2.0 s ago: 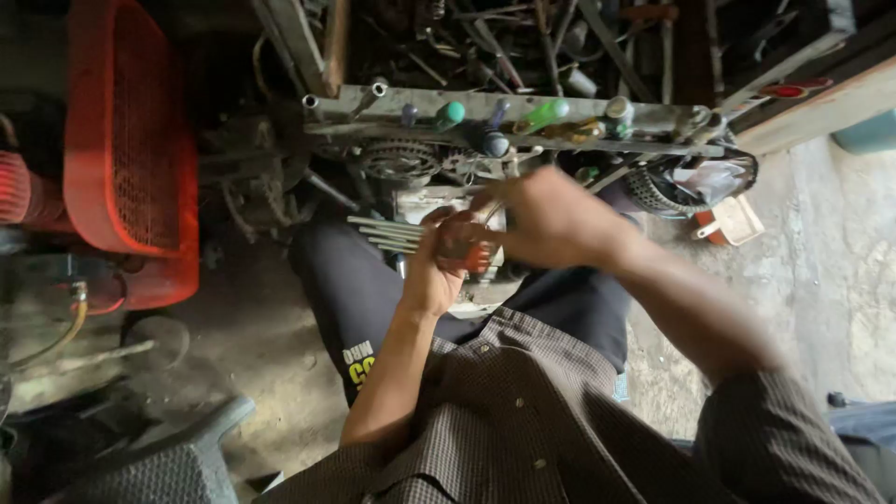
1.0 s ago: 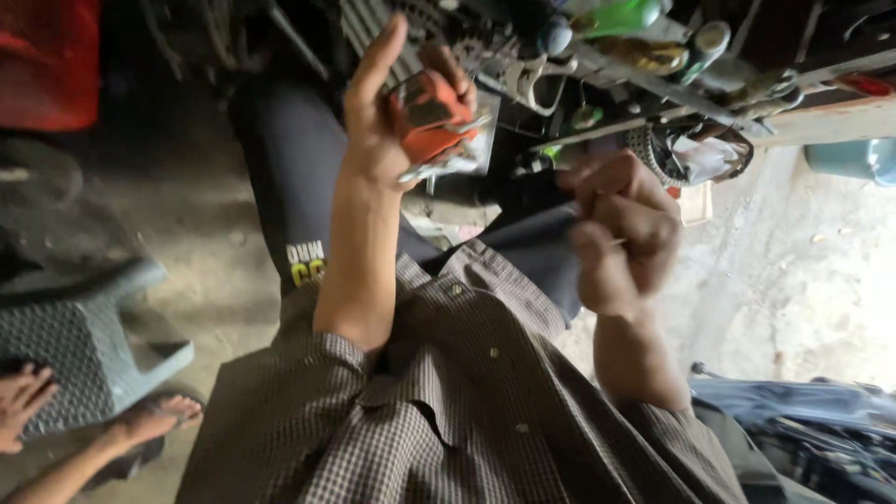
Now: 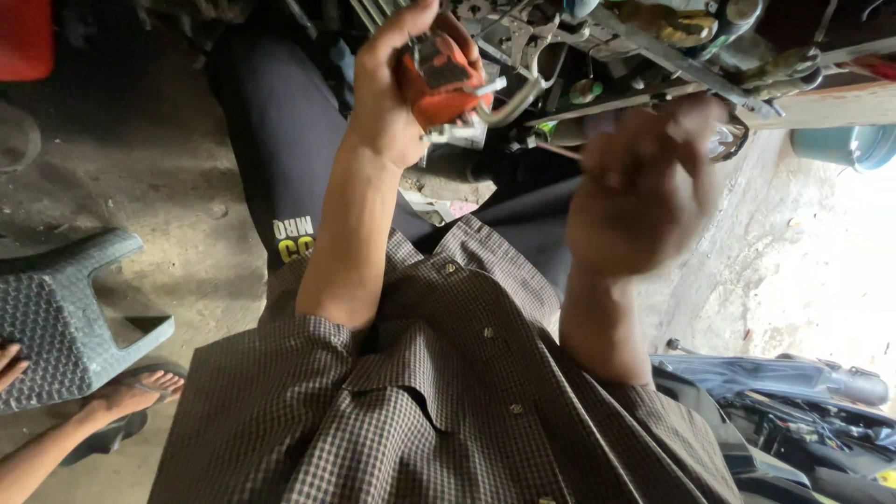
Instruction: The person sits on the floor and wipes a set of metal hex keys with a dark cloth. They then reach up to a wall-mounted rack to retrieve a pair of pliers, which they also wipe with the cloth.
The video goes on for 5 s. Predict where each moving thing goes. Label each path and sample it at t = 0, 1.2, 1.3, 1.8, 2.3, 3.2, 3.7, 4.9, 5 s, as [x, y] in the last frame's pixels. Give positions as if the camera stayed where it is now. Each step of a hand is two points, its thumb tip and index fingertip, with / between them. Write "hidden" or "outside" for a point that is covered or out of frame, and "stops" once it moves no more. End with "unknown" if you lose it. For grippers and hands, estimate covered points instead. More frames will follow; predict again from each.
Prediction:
hex key set in orange holder: [435, 78] [442, 83] [431, 77] [415, 65] [414, 64] [433, 91] [443, 111] [474, 122] [477, 125]
single long metal hex key: [567, 151] [541, 131] [528, 131] [510, 117] [502, 123] [485, 137] [474, 157] hidden hidden
left hand: [418, 13]/[459, 44] [406, 20]/[449, 41] [397, 22]/[440, 39] [380, 17]/[422, 27] [384, 19]/[421, 26] [411, 25]/[448, 62] [384, 42]/[464, 81] [449, 71]/[488, 94] [442, 69]/[490, 90]
right hand: [681, 148]/[658, 154] [694, 187]/[633, 158] [667, 188]/[601, 166] [599, 173]/[579, 152] [582, 187]/[559, 161] [498, 181]/[508, 153] [488, 198]/[513, 168] [521, 150]/[545, 112] [555, 154]/[596, 93]

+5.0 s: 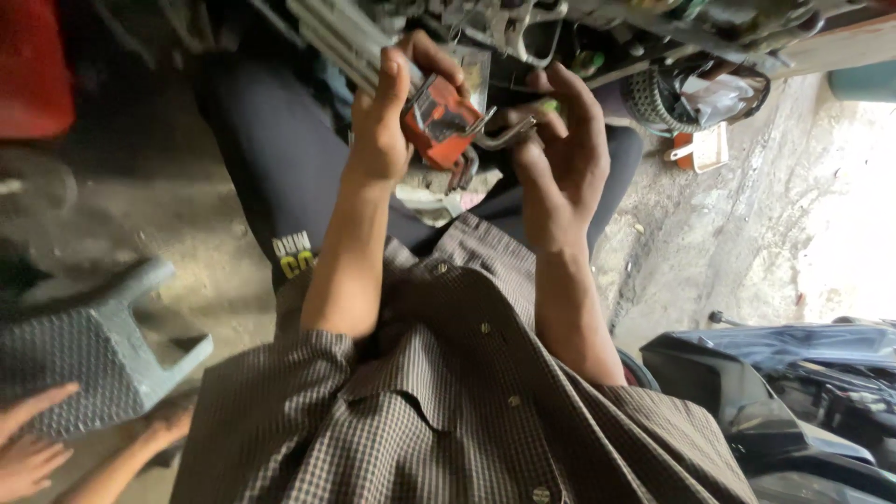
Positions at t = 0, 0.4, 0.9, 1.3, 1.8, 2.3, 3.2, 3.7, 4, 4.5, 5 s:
hex key set in orange holder: [437, 119] [489, 113] [502, 142] [456, 134] [273, 4] [309, 28] [443, 103] [435, 102] [446, 105] [439, 91] [440, 110]
dark blue-grey cloth: [345, 74] [345, 74] [345, 74] [345, 74] [364, 94] [392, 84] [476, 98] [460, 91] [474, 115] [474, 149] [478, 100]
left hand: [387, 68]/[449, 80] [445, 99]/[489, 76] [473, 162]/[469, 98] [440, 164]/[451, 137] [281, 33]/[273, 8] [313, 56]/[316, 43] [431, 127]/[443, 120] [432, 125]/[429, 112] [442, 128]/[428, 116] [434, 115]/[421, 111] [436, 133]/[421, 120]
right hand: [520, 139]/[559, 69] [494, 146]/[527, 92] [507, 159]/[518, 117] [492, 144]/[474, 70] [378, 86]/[395, 77] [433, 90]/[418, 76] [469, 115]/[486, 94] [474, 113]/[471, 94] [479, 113]/[485, 104] [531, 123]/[507, 115] [481, 115]/[482, 75]

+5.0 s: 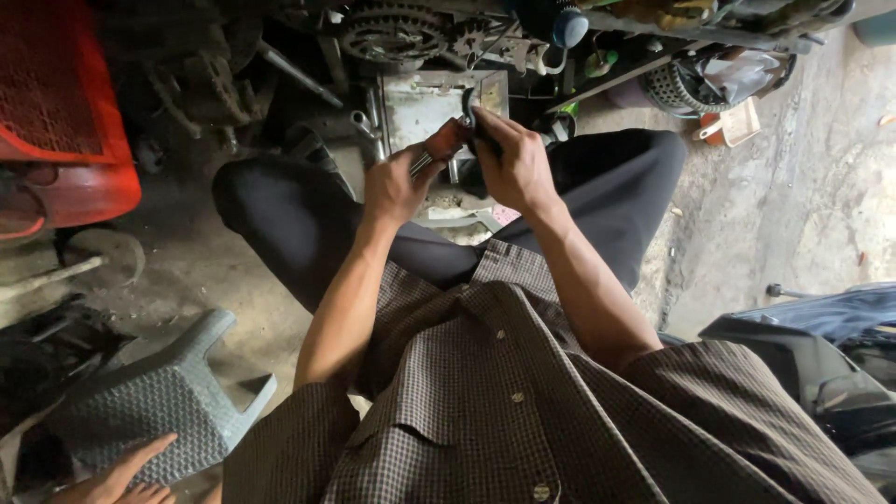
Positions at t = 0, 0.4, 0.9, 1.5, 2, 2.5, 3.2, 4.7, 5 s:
hex key set in orange holder: [442, 141] [442, 139] [454, 140] [446, 136] [444, 142] [424, 125] [415, 121] stops
dark blue-grey cloth: [476, 129] [464, 143] [486, 152] [464, 107] [480, 90] [554, 105] [481, 154] [449, 104] [452, 103]
left hand: [442, 164]/[427, 154] [444, 165]/[423, 164] [453, 163]/[445, 150] [452, 161]/[443, 146] [442, 159]/[442, 149] [424, 150]/[417, 146] [418, 146]/[412, 141] [420, 148]/[416, 138] [412, 146]/[414, 142]
right hand: [481, 142]/[475, 105] [475, 134]/[469, 102] [507, 136]/[499, 120] [475, 104]/[472, 109] [471, 122]/[481, 116] [649, 68]/[607, 39] [549, 113]/[519, 100] [448, 130]/[448, 127] [441, 124]/[444, 114]

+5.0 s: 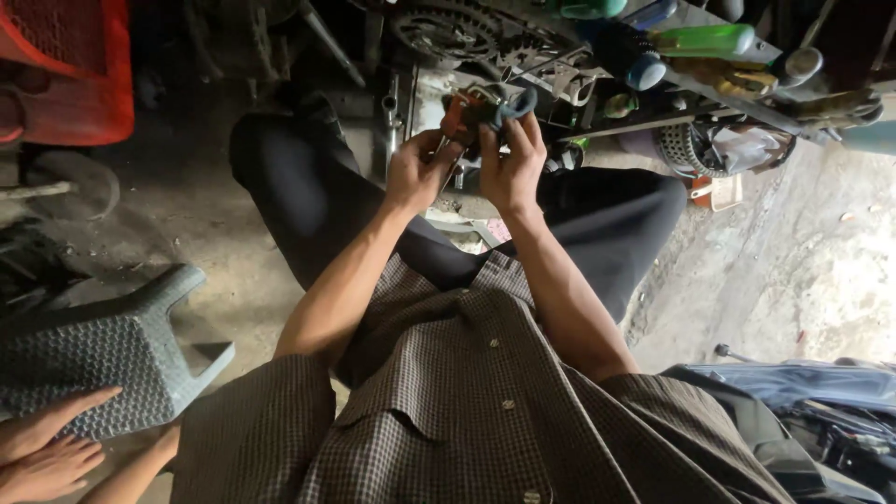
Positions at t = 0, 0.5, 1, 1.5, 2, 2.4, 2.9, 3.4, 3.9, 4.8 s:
hex key set in orange holder: [458, 119] [484, 136] [482, 123] [481, 125] [456, 118] [474, 132] [475, 137] [475, 132] [456, 118] [450, 150]
dark blue-grey cloth: [507, 109] [495, 105] [487, 146] [503, 127] [484, 126] [500, 128] [511, 124] [498, 146] [494, 132] [488, 145]
left hand: [455, 142]/[455, 138] [459, 155]/[470, 161] [474, 149]/[468, 142] [470, 153]/[467, 153] [456, 140]/[449, 124] [471, 156]/[450, 141] [464, 155]/[468, 168] [466, 153]/[453, 154] [446, 138]/[443, 153] [452, 168]/[421, 142]
right hand: [491, 127]/[496, 118] [538, 106]/[487, 104] [515, 146]/[498, 115] [507, 140]/[487, 121] [486, 150]/[470, 128] [501, 138]/[484, 125] [522, 128]/[497, 129] [517, 144]/[497, 138] [493, 147]/[490, 132] [508, 143]/[477, 126]

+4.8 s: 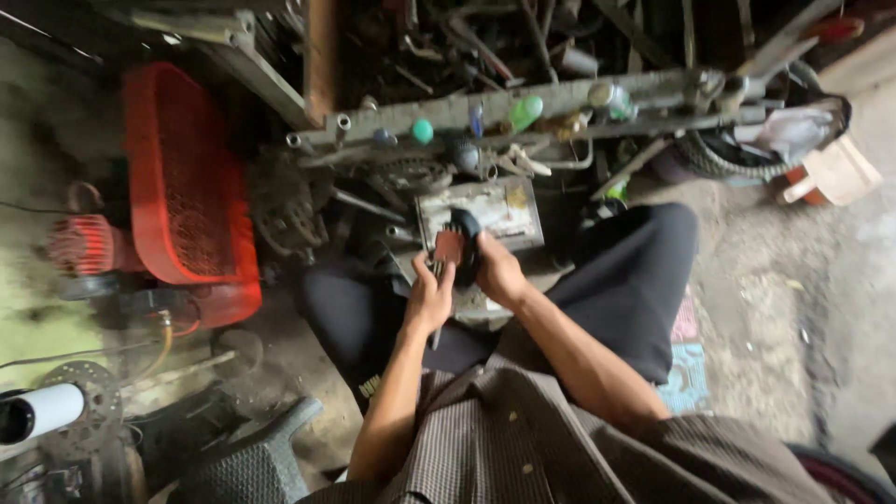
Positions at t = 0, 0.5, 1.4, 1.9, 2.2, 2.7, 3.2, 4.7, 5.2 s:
hex key set in orange holder: [447, 251] [398, 252] [425, 245] [422, 255] [423, 253] [425, 256] [437, 252] [447, 246] [440, 233]
dark blue-grey cloth: [466, 238] [451, 247] [446, 231] [455, 222] [488, 201] [457, 264] [458, 274] [475, 283] [464, 234]
left hand: [449, 264]/[426, 252] [413, 265]/[392, 259] [443, 263]/[440, 248] [438, 261]/[434, 253] [435, 254]/[436, 249] [438, 256]/[437, 253] [442, 255]/[441, 247] [436, 247]/[448, 239] [427, 232]/[434, 218]
right hand: [480, 231]/[454, 227] [473, 224]/[451, 224] [467, 234]/[444, 233] [474, 233]/[464, 240] [484, 222]/[475, 232] [455, 270]/[457, 259] [448, 277]/[456, 286] [470, 246]/[447, 268] [459, 233]/[447, 254]

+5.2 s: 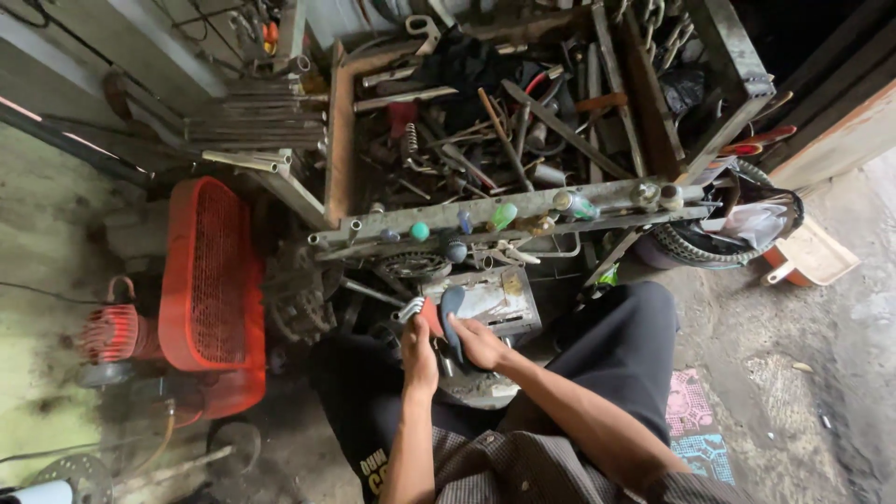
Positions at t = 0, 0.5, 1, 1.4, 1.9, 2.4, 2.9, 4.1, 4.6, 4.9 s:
hex key set in orange holder: [430, 318] [441, 321] [394, 322] [413, 322] [427, 317] [396, 319] [444, 319] [474, 348] [474, 319] [455, 309]
dark blue-grey cloth: [454, 319] [462, 310] [446, 353] [452, 331] [460, 329] [439, 318] [463, 323] [482, 309] [459, 302] [477, 291]
left hand: [417, 317]/[425, 305] [441, 323]/[438, 309] [374, 325]/[386, 307] [432, 316]/[414, 311] [429, 328]/[424, 316] [399, 327]/[382, 315] [440, 330]/[416, 309] [505, 365]/[474, 325] [482, 348]/[463, 322] [472, 338]/[439, 312]
right hand: [449, 318]/[440, 338] [452, 303]/[442, 325] [432, 344]/[430, 364] [437, 340]/[426, 336] [444, 330]/[445, 336] [454, 351]/[446, 347] [456, 330]/[445, 332] [505, 283]/[486, 306] [495, 286]/[465, 295] [491, 288]/[465, 286]

